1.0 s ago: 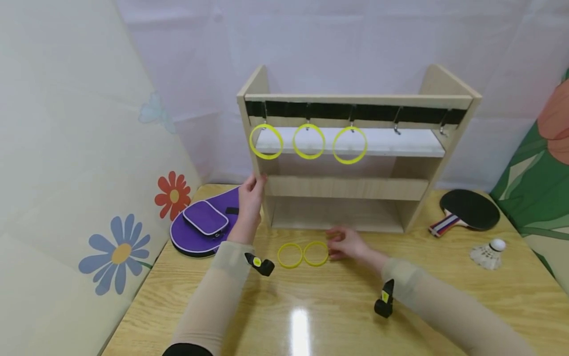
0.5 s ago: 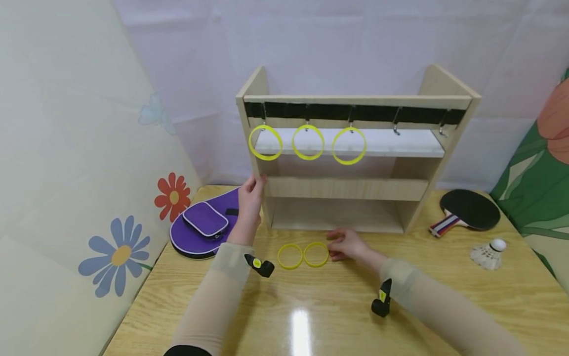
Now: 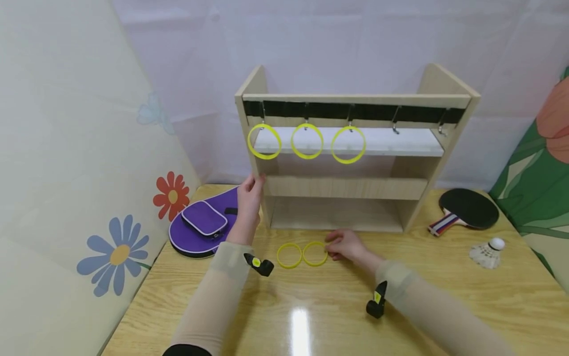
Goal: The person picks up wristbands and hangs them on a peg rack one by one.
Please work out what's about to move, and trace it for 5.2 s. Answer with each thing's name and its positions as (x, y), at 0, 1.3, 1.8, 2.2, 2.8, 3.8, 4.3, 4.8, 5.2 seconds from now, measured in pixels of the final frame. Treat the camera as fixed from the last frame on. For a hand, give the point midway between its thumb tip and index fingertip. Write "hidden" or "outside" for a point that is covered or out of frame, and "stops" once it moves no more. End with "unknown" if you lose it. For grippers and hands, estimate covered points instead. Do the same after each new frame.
yellow silicone wristband: (315, 253) (342, 220) (363, 199) (389, 173) (407, 141) (395, 145) stops
right hand: (306, 244) (335, 217) (359, 198) (381, 177) (394, 152) (381, 156) (376, 164) (355, 185) (330, 200)

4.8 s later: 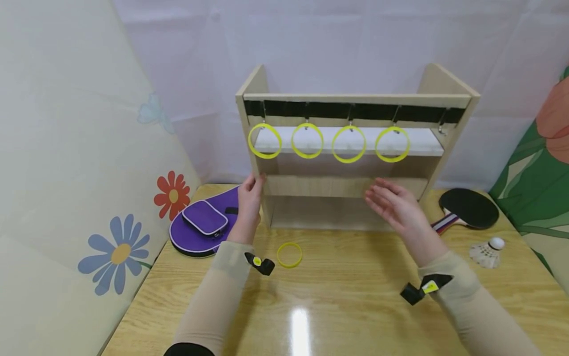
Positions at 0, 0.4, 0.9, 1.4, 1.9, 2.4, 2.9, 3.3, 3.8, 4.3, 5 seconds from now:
yellow silicone wristband: (290, 254) (290, 254) (290, 254) (290, 254) (290, 254) (290, 254) (290, 254) (290, 254) (289, 255) (291, 253) (322, 234)
right hand: (355, 184) (330, 199) (311, 217) (298, 229) (290, 237) (285, 243) (284, 245) (283, 246) (279, 249) (283, 247) (316, 234)

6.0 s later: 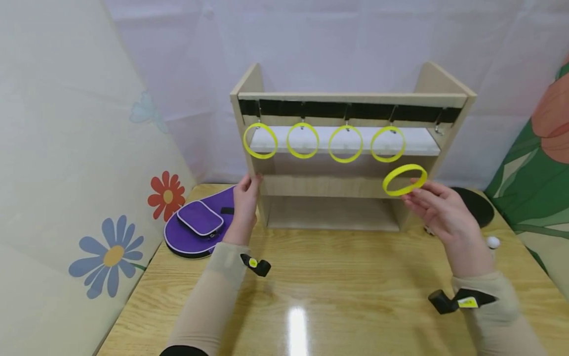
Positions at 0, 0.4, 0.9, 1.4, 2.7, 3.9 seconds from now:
yellow silicone wristband: (405, 180) (435, 151) (439, 143) (435, 147) stops
left hand: (242, 170) (242, 170) (242, 170) (241, 170) (237, 175) (279, 225)
right hand: (392, 187) (417, 162) (423, 156) (418, 160) (392, 188) (353, 220)

